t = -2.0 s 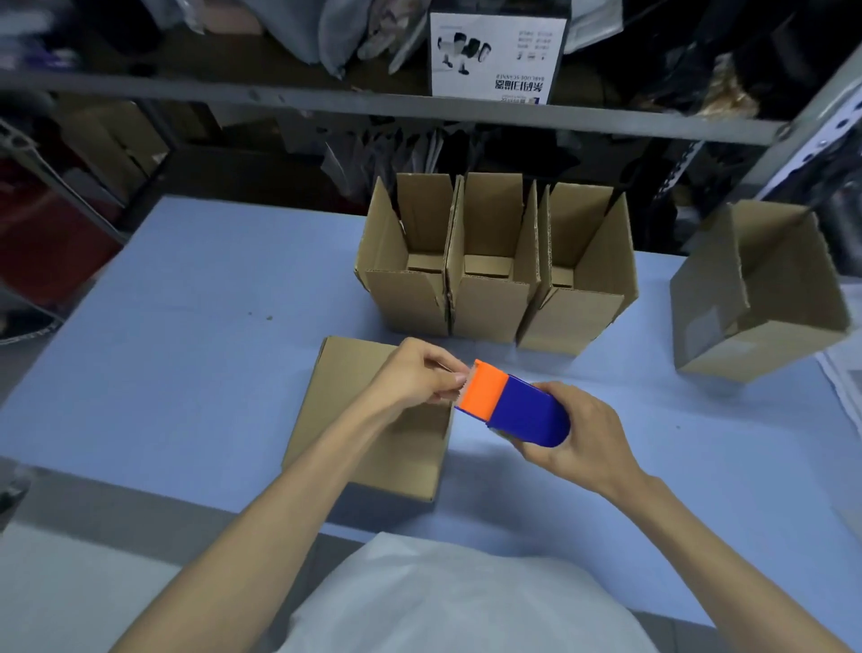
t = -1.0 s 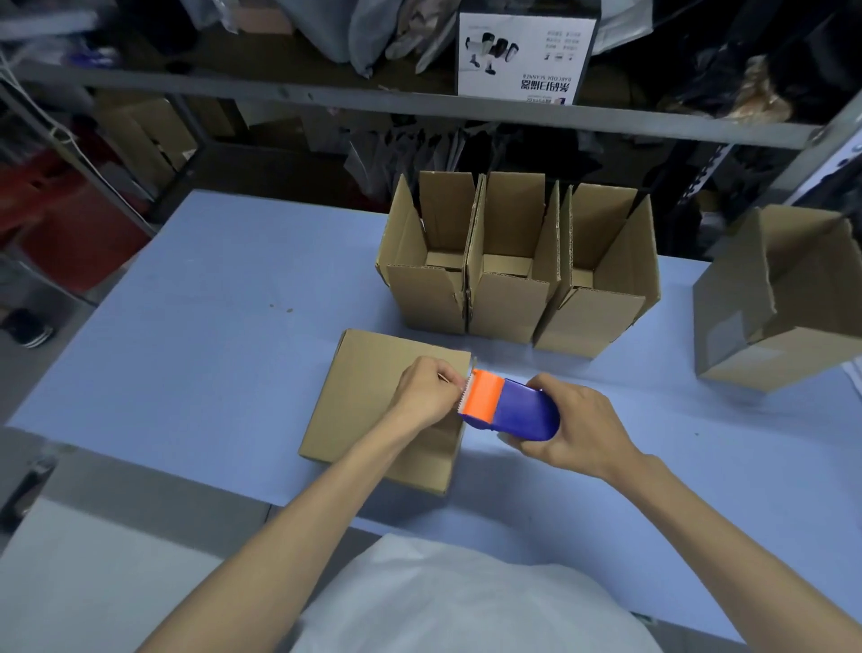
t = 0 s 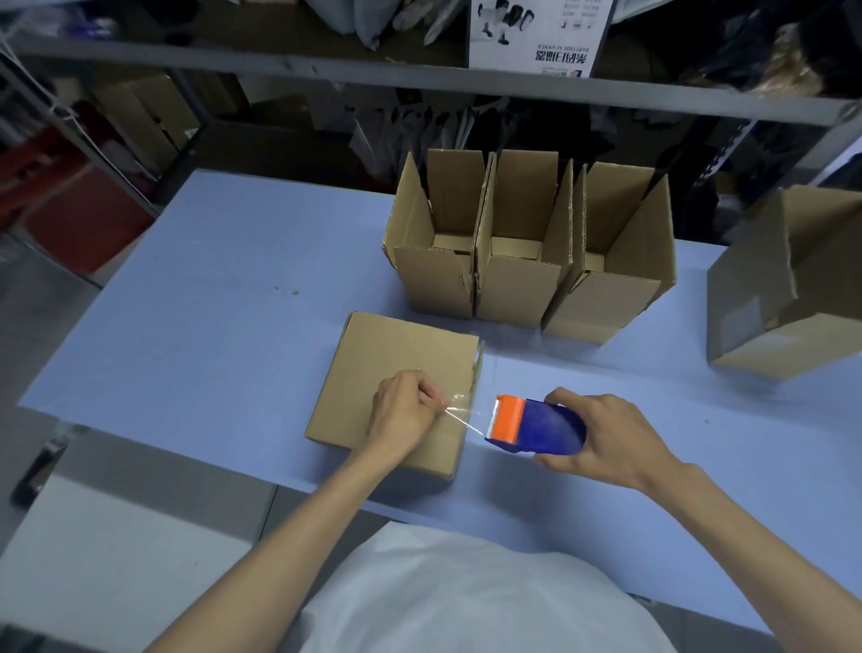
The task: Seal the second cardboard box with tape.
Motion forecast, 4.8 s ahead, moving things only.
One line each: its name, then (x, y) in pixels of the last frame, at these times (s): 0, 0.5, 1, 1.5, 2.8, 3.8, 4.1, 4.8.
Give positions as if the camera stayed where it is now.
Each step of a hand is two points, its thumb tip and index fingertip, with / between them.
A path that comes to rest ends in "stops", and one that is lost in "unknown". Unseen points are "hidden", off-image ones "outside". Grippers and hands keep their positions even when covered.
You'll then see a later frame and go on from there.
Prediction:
orange and blue tape dispenser: (536, 425) (527, 426) (520, 441) (554, 396) (527, 390) (547, 408) (542, 409) (513, 405)
left hand: (428, 400)/(439, 404) (449, 396)/(418, 389) (448, 408)/(449, 395) (460, 367)/(473, 358) (456, 376)/(465, 376) (446, 378)/(442, 381) (447, 383)/(440, 387) (453, 389)/(448, 385)
right hand: (536, 460)/(544, 412) (527, 454)/(536, 416) (523, 457)/(534, 436) (543, 436)/(549, 374) (515, 429)/(522, 362) (546, 440)/(550, 391) (541, 437)/(547, 395) (502, 426)/(517, 399)

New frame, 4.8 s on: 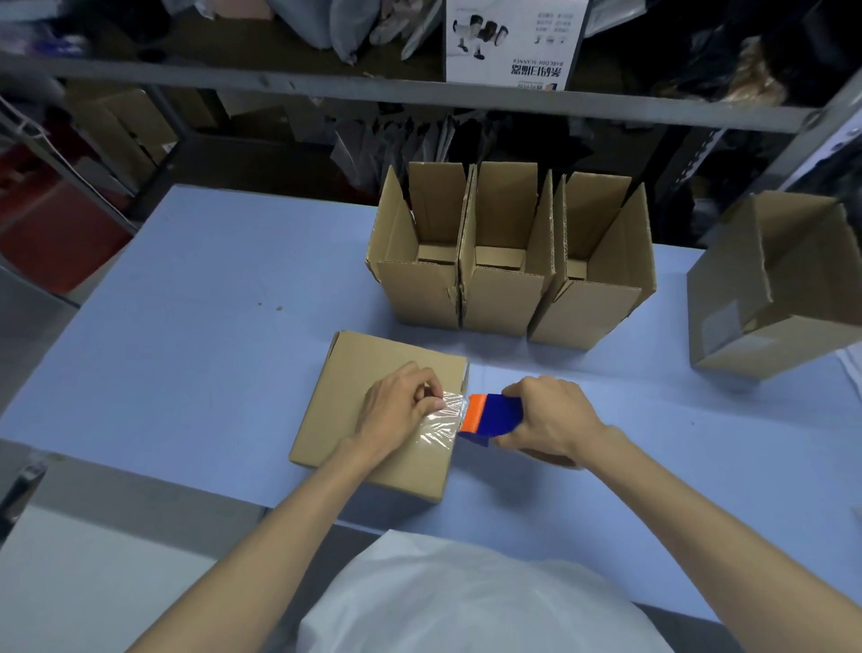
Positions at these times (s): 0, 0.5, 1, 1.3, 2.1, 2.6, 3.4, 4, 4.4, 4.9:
orange and blue tape dispenser: (502, 417) (521, 382) (551, 388) (565, 396) stops
brown cardboard box: (382, 415) (380, 413) (379, 414) (460, 367) (440, 386) (437, 391) (430, 385) (426, 385) (430, 391) (482, 408)
left hand: (441, 403)/(437, 399) (448, 413)/(456, 416) (465, 397)/(455, 361) (436, 326)/(415, 310) (430, 357)/(388, 361) (403, 352)/(379, 354) (432, 338)/(417, 347) (420, 370)/(422, 336) (387, 330)/(401, 304) (426, 362)/(428, 363)
right hand: (492, 440)/(507, 410) (508, 402)/(528, 359) (533, 422)/(545, 379) (508, 394)/(534, 350) (445, 355)/(506, 335) (466, 359)/(507, 317) (437, 343)/(443, 347) (409, 358)/(450, 344) (443, 378)/(444, 335) (529, 374)/(567, 312)

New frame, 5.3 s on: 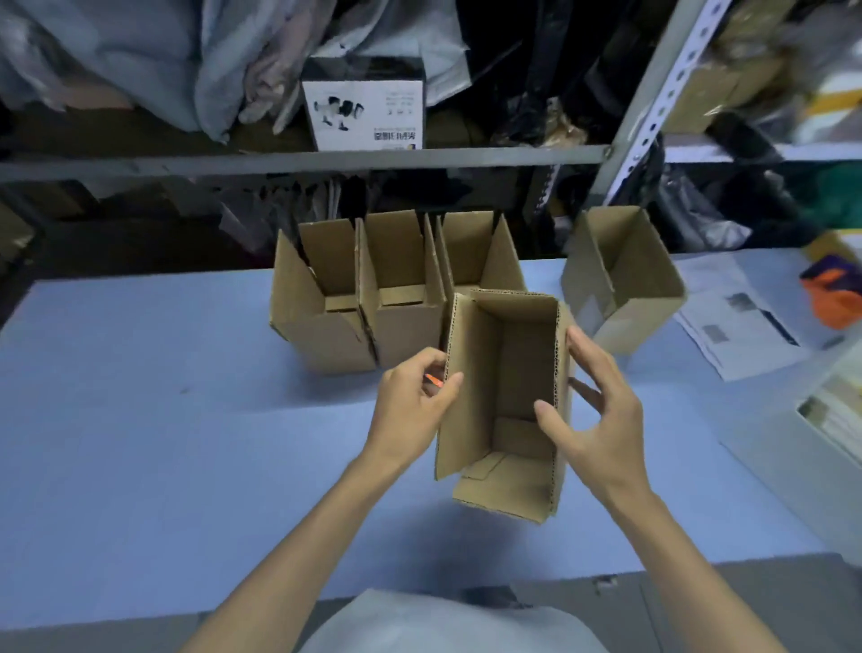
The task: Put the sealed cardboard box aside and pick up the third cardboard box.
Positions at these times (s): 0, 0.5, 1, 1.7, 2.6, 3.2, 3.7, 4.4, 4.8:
brown cardboard box: (505, 401) (594, 327) (589, 276) (580, 279) stops
brown cardboard box: (480, 263) (480, 263) (480, 263) (480, 263) (503, 319) (461, 341) (382, 422) (349, 453) (343, 447)
left hand: (459, 374)/(455, 376) (552, 298)/(549, 293) (564, 247)/(553, 230) (564, 239)/(543, 224) (495, 262)/(521, 254) (404, 314)/(396, 296) (399, 342)/(409, 325) (392, 394)/(400, 391) (393, 392)/(394, 367)
right hand: (535, 402)/(571, 329) (645, 335)/(643, 274) (629, 250)/(623, 224) (626, 263)/(621, 231) (554, 297)/(545, 275) (474, 299)/(497, 238) (419, 351)/(411, 341) (394, 402)/(404, 406) (409, 429)/(415, 438)

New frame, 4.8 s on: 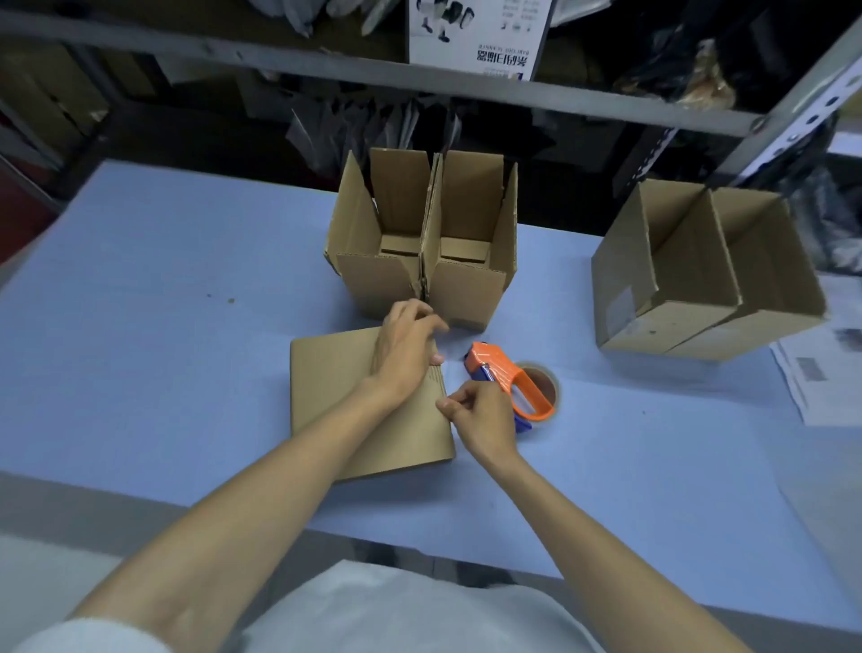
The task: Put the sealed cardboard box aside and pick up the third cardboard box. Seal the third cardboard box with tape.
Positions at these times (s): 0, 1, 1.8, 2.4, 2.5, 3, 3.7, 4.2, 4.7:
orange and blue tape dispenser: (513, 385) (520, 374) (507, 386) (508, 380) (506, 378) (504, 390) (506, 384) (497, 384) (485, 384)
brown cardboard box: (373, 401) (349, 401) stops
left hand: (434, 355)/(440, 329) (440, 339)/(476, 334) (461, 355)/(458, 356) (456, 352)/(458, 364) (449, 349)/(452, 359) (389, 354)/(388, 369) (409, 361)/(402, 374) (418, 374)/(390, 373) (417, 374)/(419, 365)
right hand: (443, 397)/(448, 408) (523, 412)/(532, 392) (501, 437)/(529, 370) (495, 419)/(522, 365) (500, 414)/(517, 367) (500, 423)/(511, 379) (500, 412)/(513, 359) (490, 406)/(499, 358) (470, 403)/(479, 359)

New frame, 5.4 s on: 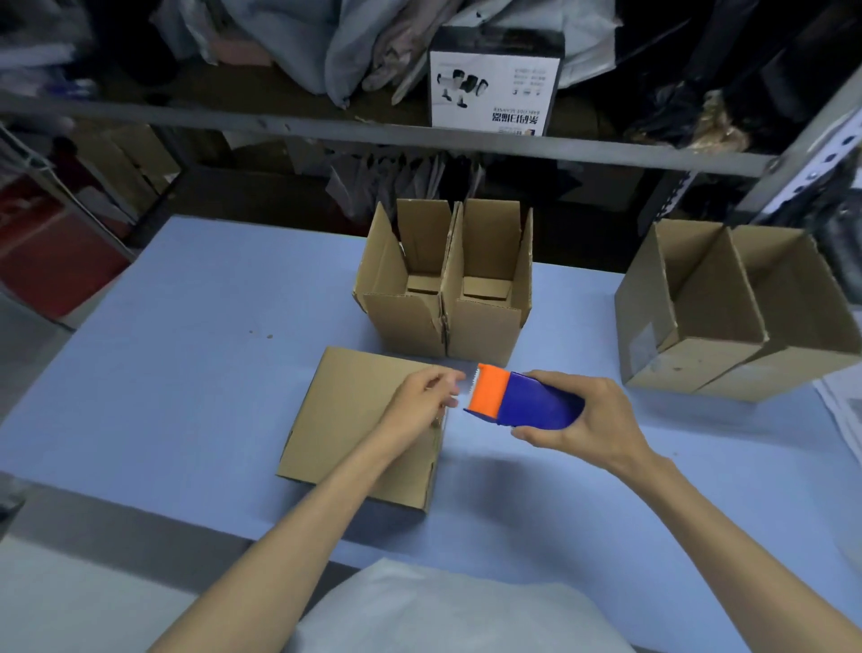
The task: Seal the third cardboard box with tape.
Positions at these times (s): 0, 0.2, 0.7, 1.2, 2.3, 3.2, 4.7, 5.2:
orange and blue tape dispenser: (525, 400) (523, 393) (499, 399) (488, 422) (505, 451) (498, 439) (517, 419) (522, 433)
brown cardboard box: (366, 427) (366, 427) (366, 427) (366, 427) (368, 427) (364, 424) (362, 423) (431, 437)
left hand: (451, 374)/(466, 378) (465, 371)/(474, 388) (439, 385)/(451, 389) (412, 410)/(417, 419) (418, 418)/(401, 428) (413, 418)/(384, 402) (443, 401)/(427, 363) (399, 390)/(354, 380)
right hand: (513, 431)/(522, 374) (511, 430)/(520, 366) (493, 439)/(498, 365) (487, 461)/(489, 397) (501, 482)/(508, 432) (489, 464)/(496, 409) (514, 462)/(516, 415) (415, 400)/(476, 358)

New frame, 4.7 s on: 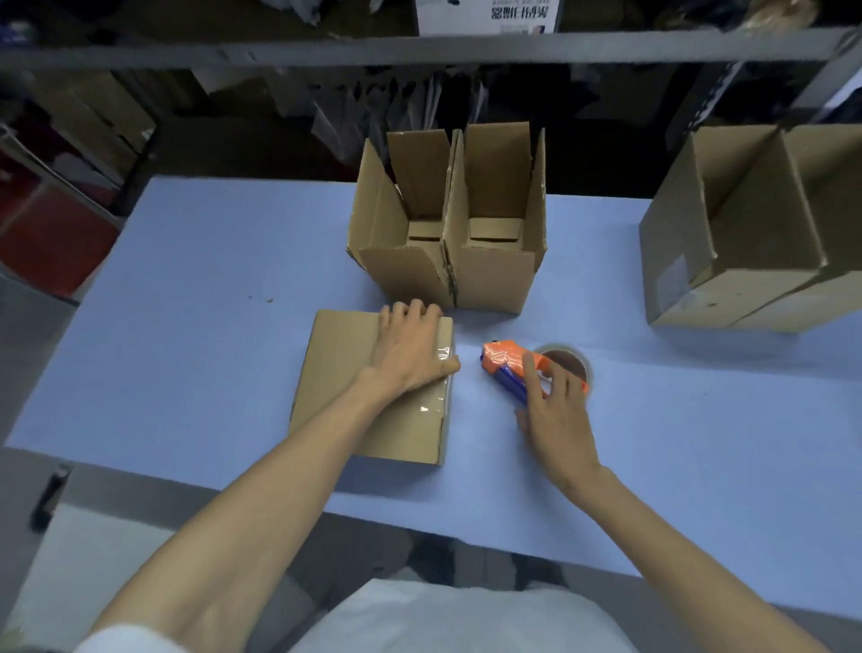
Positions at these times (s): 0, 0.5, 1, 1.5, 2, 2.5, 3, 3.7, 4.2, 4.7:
orange and blue tape dispenser: (536, 372) (541, 395) stops
brown cardboard box: (373, 385) (439, 403) (406, 410) (407, 405) (408, 399) (408, 404) (403, 393) (406, 379) (377, 396) (380, 416)
left hand: (456, 357)/(436, 318) (406, 353)/(356, 345) (367, 350)/(329, 329) (397, 373)/(385, 343) (394, 371)/(379, 337) (382, 357)/(373, 362) (361, 337)/(358, 338) (387, 375)/(361, 332) (340, 352)/(338, 322) (380, 341)/(363, 285)
right hand: (534, 415)/(535, 367) (422, 366)/(488, 312) (392, 372)/(419, 310) (417, 376)/(399, 337) (410, 402)/(393, 334) (406, 349)/(412, 338) (434, 363)/(476, 287) (454, 358)/(454, 356) (430, 405)/(418, 388) (417, 342)/(426, 347)

